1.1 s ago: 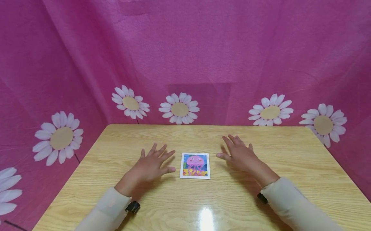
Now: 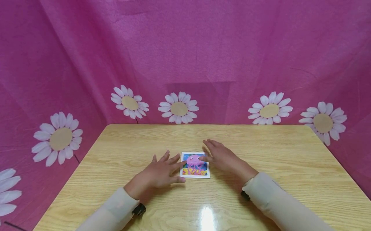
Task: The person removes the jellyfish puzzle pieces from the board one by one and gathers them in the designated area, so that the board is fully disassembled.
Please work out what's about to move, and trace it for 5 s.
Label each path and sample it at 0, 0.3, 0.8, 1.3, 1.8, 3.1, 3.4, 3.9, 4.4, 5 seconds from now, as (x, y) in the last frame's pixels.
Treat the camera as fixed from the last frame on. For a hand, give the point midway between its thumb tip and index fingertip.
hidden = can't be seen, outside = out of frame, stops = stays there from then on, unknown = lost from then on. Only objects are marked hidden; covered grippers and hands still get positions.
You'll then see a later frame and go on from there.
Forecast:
right hand: (203, 147) (199, 150) (193, 153) (189, 154) (192, 155) (191, 156) (191, 156) (193, 154) (192, 154) (190, 152)

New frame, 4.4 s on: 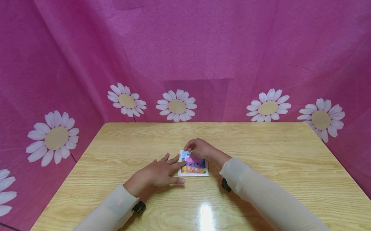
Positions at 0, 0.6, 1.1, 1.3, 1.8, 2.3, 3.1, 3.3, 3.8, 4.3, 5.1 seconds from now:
blue and pink corner puzzle piece: (185, 155) (185, 154) (185, 154) (185, 153) (188, 153) (193, 152) (204, 152) (207, 152) (211, 153) stops
right hand: (191, 152) (188, 150) (188, 150) (189, 149) (191, 148) (196, 147) (207, 147) (209, 147) (213, 148) stops

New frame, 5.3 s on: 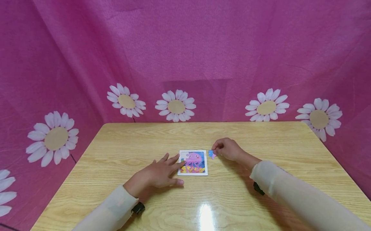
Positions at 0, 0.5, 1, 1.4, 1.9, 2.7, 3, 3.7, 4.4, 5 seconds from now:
right hand: (214, 150) (214, 149) (210, 147) (203, 148) (195, 151) (191, 154) (191, 155) (191, 155) (193, 151) (194, 152)

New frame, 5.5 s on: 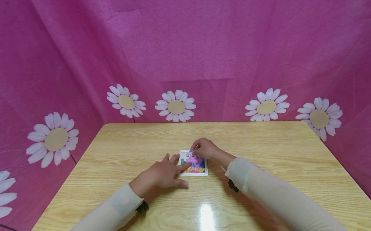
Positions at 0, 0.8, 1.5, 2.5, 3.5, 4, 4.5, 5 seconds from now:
pink jellyfish face puzzle piece: (192, 154) (197, 153) (210, 151) (222, 153) (224, 154) stops
right hand: (194, 152) (199, 149) (210, 147) (224, 149) stops

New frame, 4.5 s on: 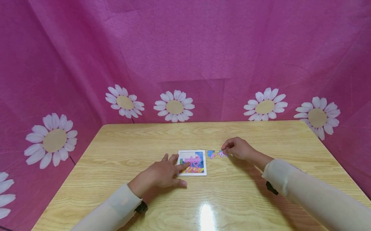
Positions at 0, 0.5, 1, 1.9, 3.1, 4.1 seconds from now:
right hand: (223, 150) (223, 148) (220, 146) (205, 150) (200, 157) (199, 153)

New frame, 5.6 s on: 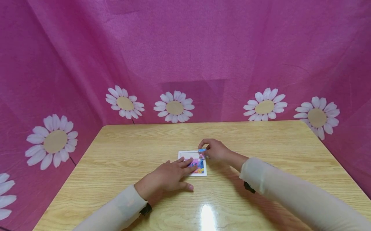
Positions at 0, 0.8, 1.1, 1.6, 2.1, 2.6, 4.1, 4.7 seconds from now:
mostly blue corner puzzle piece: (202, 153) (215, 151) (219, 151) (227, 151) (233, 152) (235, 153) stops
right hand: (202, 151) (215, 148) (218, 148) (226, 148) (231, 150) (234, 150) stops

